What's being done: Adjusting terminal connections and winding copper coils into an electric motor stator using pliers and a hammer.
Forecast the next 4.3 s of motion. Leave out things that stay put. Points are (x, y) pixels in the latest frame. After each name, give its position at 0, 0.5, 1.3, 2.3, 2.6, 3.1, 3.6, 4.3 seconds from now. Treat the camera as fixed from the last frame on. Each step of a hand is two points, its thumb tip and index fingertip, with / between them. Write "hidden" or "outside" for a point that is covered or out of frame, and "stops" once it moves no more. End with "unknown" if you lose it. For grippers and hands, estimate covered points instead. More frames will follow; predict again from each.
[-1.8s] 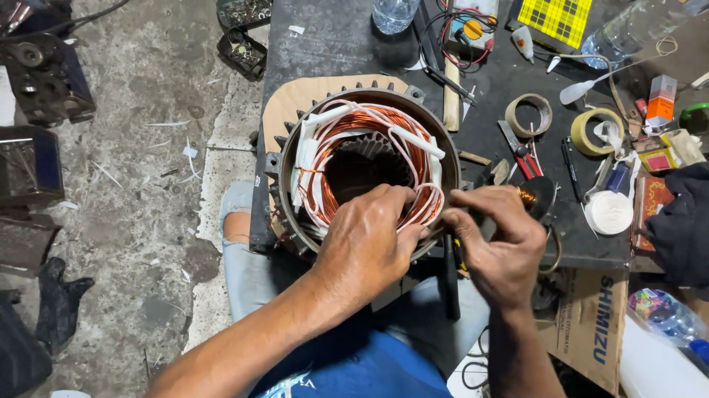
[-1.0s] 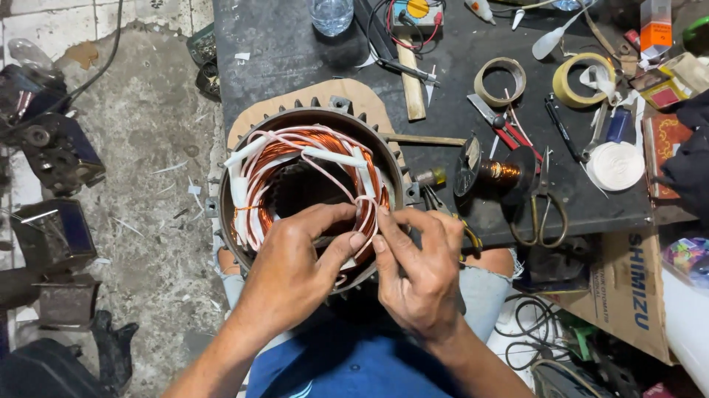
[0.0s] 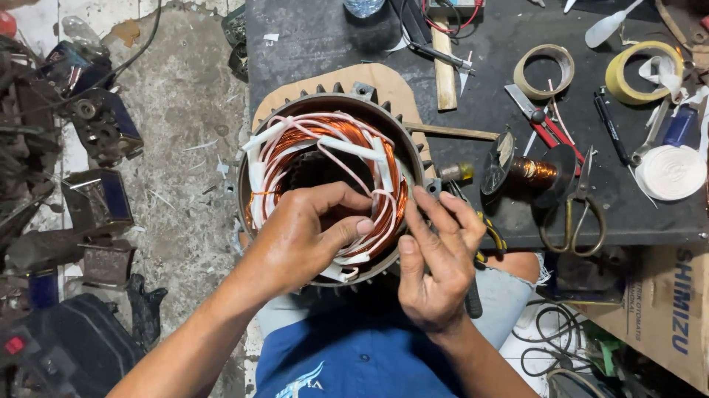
motor stator with copper windings: (330, 190) (324, 188) (318, 181) (306, 198) (308, 196) (286, 190) (311, 188) (286, 195)
left hand: (375, 224)/(373, 213) (379, 232)/(374, 210) (371, 230)/(377, 204) (329, 156)/(333, 148) (349, 135)/(349, 132) (271, 115)/(280, 100) (195, 188)/(200, 162) (185, 190)/(198, 163)
right hand: (406, 238)/(407, 204) (389, 228)/(388, 202) (376, 178)/(401, 147) (353, 189)/(363, 135) (354, 178)/(369, 134) (363, 164)/(369, 128) (403, 157)/(392, 145) (371, 165)/(377, 138)

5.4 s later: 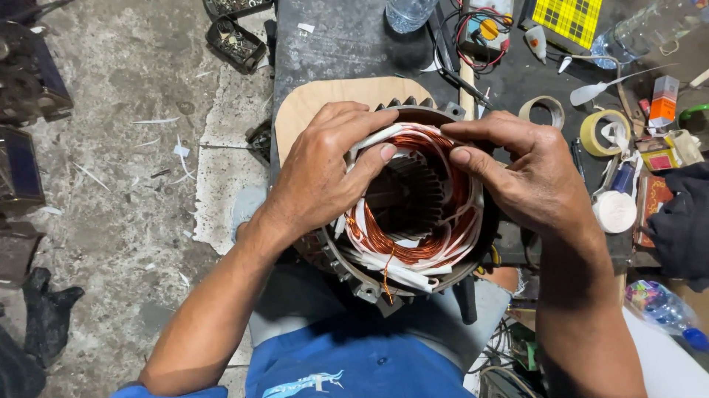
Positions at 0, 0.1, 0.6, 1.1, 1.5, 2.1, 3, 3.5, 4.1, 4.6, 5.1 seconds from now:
motor stator with copper windings: (404, 201) (404, 201) (403, 198) (409, 198) (410, 202) (416, 213) (414, 208) stops
left hand: (389, 149)/(395, 112) (386, 143)/(393, 111) (363, 123)/(388, 110) (367, 122)/(389, 114) (373, 124)/(394, 120) (372, 131)/(400, 123) (370, 125)/(391, 120) (364, 123)/(391, 110) stops
right hand: (452, 153)/(444, 130) (454, 152)/(445, 130) (465, 141)/(448, 132) (475, 162)/(458, 122) (481, 172)/(481, 138) (531, 200)/(502, 168) (512, 194)/(497, 172) stops

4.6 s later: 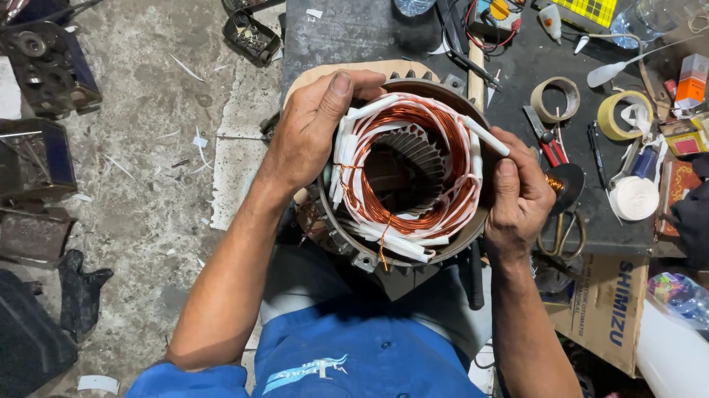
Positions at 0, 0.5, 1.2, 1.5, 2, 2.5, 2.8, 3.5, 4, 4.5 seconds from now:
motor stator with copper windings: (405, 172) (404, 172) (408, 170) (409, 168) (408, 168) (412, 165) (406, 164) (392, 175) (387, 184) (387, 180)
left hand: (344, 78)/(383, 79) (348, 77)/(383, 80) (348, 72)/(383, 77) (348, 73)/(382, 77) (353, 73)/(381, 71) (372, 84)/(388, 83) (373, 90)/(388, 76) (351, 79)/(379, 62) (329, 116)/(361, 104) (325, 137)/(363, 112)
right hand: (506, 160)/(494, 140) (507, 160)/(496, 142) (507, 159)/(496, 141) (507, 160)/(497, 141) (507, 158)/(495, 141) (508, 158)/(496, 140) (507, 156)/(495, 139) (430, 127)/(430, 119) (404, 166)/(399, 134) (378, 192)/(367, 152)

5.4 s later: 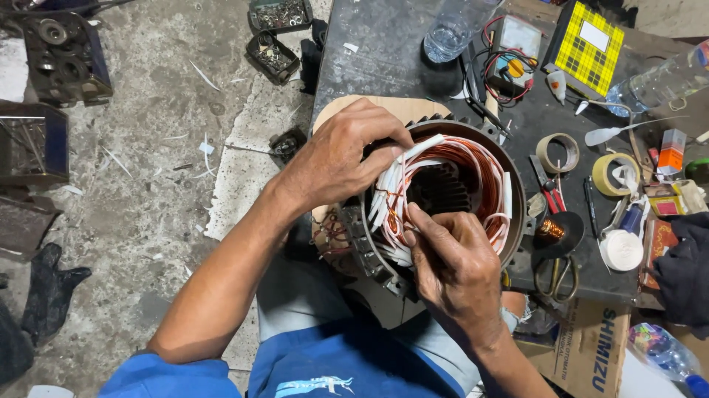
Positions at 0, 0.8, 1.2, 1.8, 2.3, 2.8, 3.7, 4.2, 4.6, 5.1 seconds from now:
left hand: (403, 149)/(408, 151) (400, 158)/(409, 143) (388, 151)/(406, 144) (405, 140)/(416, 138) (393, 142)/(407, 149) (397, 157)/(406, 148) (391, 161)/(405, 144) (405, 176)/(391, 165) (400, 178)/(394, 170) (413, 183)/(409, 170)
right hand: (409, 234)/(410, 204) (439, 233)/(436, 196) (450, 214)/(435, 181) (426, 181)/(419, 163) (425, 180)/(416, 157) (423, 179)/(415, 152) (392, 205)/(395, 193) (435, 152)/(424, 139) (415, 138)/(411, 144) (434, 163)/(432, 156)

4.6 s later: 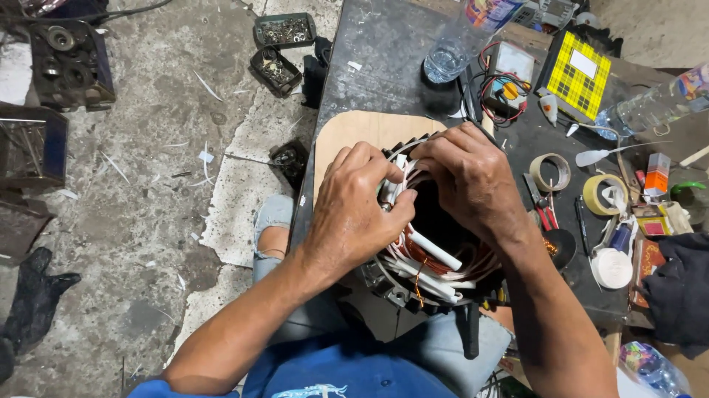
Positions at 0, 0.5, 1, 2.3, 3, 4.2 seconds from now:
motor stator with copper windings: (432, 221) (438, 222) (443, 220) (452, 223) (447, 212) (449, 219)
left hand: (405, 192)/(398, 184) (417, 197)/(413, 184) (414, 193)/(421, 172) (430, 250)/(423, 261) (438, 237)/(449, 241) (417, 248)/(402, 258)
right hand: (419, 154)/(414, 160) (437, 179)/(435, 173) (417, 256)/(412, 232) (442, 276)/(440, 259) (476, 255)/(453, 259) (441, 272)/(442, 258)

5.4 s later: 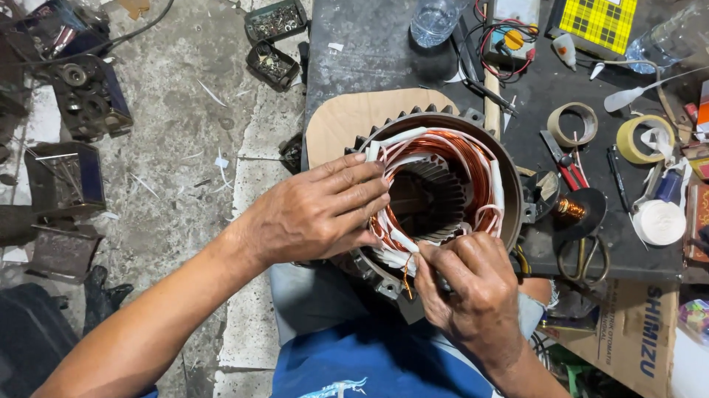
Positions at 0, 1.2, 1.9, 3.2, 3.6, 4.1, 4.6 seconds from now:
left hand: (385, 241)/(387, 199) (403, 240)/(406, 231) (400, 225)/(391, 241) (409, 273)/(421, 240) (403, 259)/(418, 238) (415, 235)/(417, 240) (404, 249)/(423, 244)
right hand: (416, 253)/(421, 248) (416, 251)/(421, 246) (438, 273)/(438, 253) (438, 266)/(436, 250) (465, 257)/(451, 240) (460, 251)/(456, 255) (427, 258)/(430, 244)

